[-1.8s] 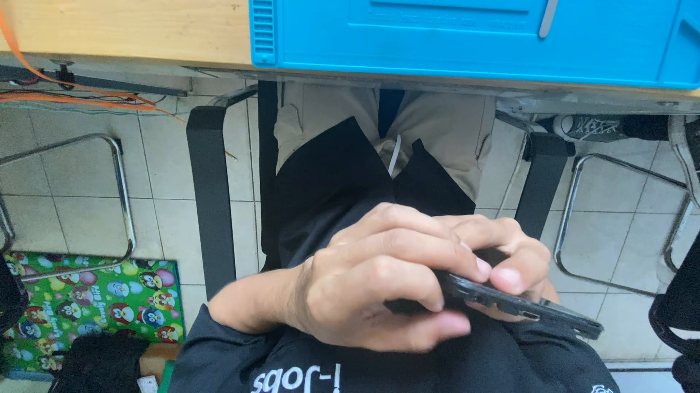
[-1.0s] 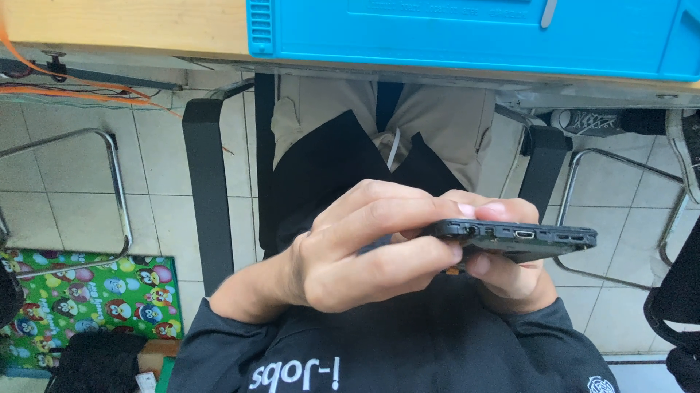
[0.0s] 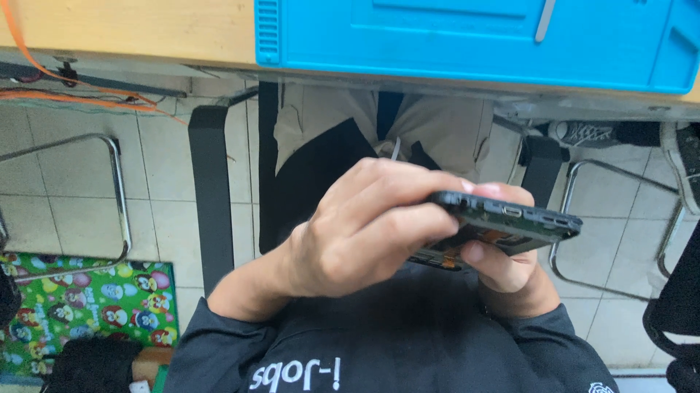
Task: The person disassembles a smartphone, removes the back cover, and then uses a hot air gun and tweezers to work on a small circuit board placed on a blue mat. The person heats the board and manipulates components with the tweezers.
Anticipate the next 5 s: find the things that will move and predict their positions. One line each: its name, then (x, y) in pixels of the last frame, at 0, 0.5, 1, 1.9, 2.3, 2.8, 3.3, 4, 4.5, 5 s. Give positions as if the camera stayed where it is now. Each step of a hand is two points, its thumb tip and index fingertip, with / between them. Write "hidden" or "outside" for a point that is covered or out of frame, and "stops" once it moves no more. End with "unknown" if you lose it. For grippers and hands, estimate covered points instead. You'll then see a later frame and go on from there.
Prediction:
opened smartphone frame with orange flex cables: (498, 227) outside outside outside outside outside outside outside outside outside
left hand: (435, 225)/(452, 215) outside outside outside outside outside outside outside outside outside
right hand: (469, 251)/(486, 192) outside outside outside outside outside outside outside outside outside

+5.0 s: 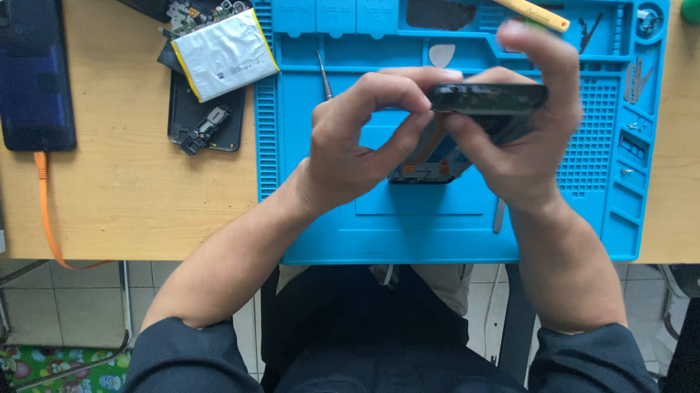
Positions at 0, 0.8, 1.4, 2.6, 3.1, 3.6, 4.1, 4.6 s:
opened smartphone frame with orange flex cables: (459, 126) (477, 107) (483, 126) (487, 121) (468, 135) (440, 150) (437, 150) (439, 157)
small green circuit board: (487, 100) (524, 101) hidden hidden (514, 109) (474, 118) (477, 121) (476, 135)
left hand: (425, 118)/(424, 106) (437, 111)/(439, 86) (443, 119)/(445, 106) (445, 120)/(450, 104) (437, 131)/(441, 101) (439, 115)/(430, 100) (444, 105)/(432, 92) (453, 119)/(435, 106)
right hand: (444, 112)/(505, 46) (474, 129)/(515, 73) (465, 136)/(477, 112) (471, 125)/(483, 101) (468, 119)/(490, 78) (438, 126)/(451, 86) (437, 127)/(451, 87) (440, 139)/(451, 100)

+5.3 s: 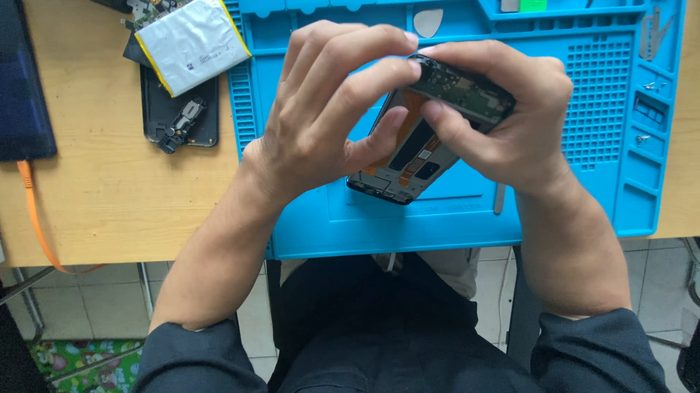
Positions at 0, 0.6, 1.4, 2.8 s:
opened smartphone frame with orange flex cables: (421, 131) (415, 134) (403, 138) outside
small green circuit board: (464, 90) (450, 86) (432, 91) (371, 46)
left hand: (406, 106)/(407, 71) (399, 84)/(397, 59) (415, 92)/(409, 85) (364, 45)/(367, 31)
right hand: (427, 107)/(430, 60) (419, 105)/(419, 58) (397, 109)/outside outside

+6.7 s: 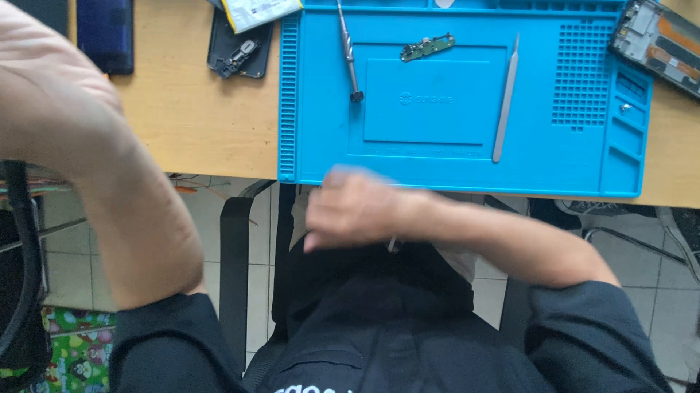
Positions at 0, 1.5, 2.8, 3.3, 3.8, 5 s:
black hot air gun with hose: hidden outside (299, 11) (295, 10) outside (291, 24)
small silver screwdriver: (349, 52) (349, 52) outside hidden hidden hidden
left hand: outside/(11, 58) (317, 8)/outside (361, 30)/outside (361, 29)/outside (365, 24)/outside (356, 29)/outside
right hand: (307, 238)/(321, 214) (432, 62)/(440, 26) (449, 9)/outside unknown

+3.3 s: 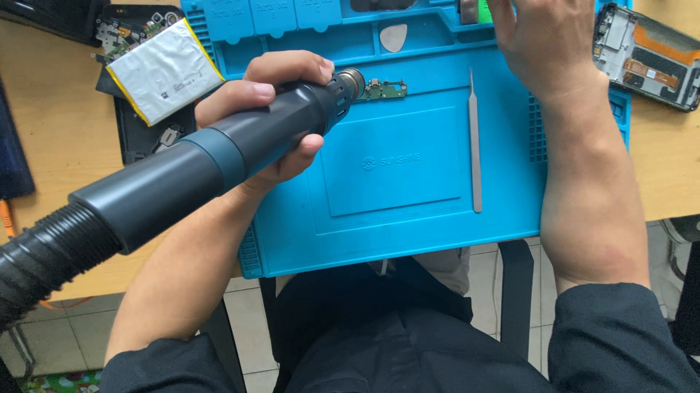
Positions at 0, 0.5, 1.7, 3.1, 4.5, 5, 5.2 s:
black hot air gun with hose: (222, 153) (224, 128) (222, 133) (205, 109) (231, 106) (234, 119) (217, 98)
left hand: (313, 149)/(267, 99) (317, 133)/(271, 82) (305, 121)/(253, 75) (301, 115)/(256, 55) (322, 110)/(283, 53) (323, 116)/(284, 60) (312, 98)/(269, 48)

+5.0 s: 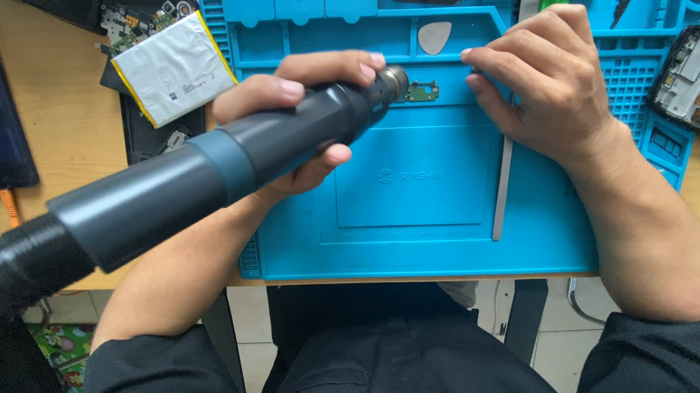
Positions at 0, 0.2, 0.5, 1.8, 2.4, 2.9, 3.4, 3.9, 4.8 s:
small green circuit board: (415, 93) (415, 93) (415, 93) (415, 93) (407, 98) (404, 146) (395, 158) (405, 169) (405, 169)
black hot air gun with hose: (232, 162) (213, 136) (235, 163) hidden (185, 104) (178, 212) (188, 210) (224, 174) (244, 192)
metal tweezers: (503, 183) (503, 183) (503, 183) (641, 150) (465, 130) (441, 159) (431, 168) (559, 135) (525, 130)
left hand: (335, 155)/(293, 97) (324, 136)/(277, 79) (336, 157)/(297, 101) unknown
right hand: (464, 74)/(470, 58) (465, 72)/(471, 56) (486, 59)/(483, 49) (535, 89)/(523, 76) (435, 110)/(430, 101) (433, 133)/(423, 127) (414, 152)/(419, 139) (495, 128)/(483, 99) (480, 127)/(477, 115)

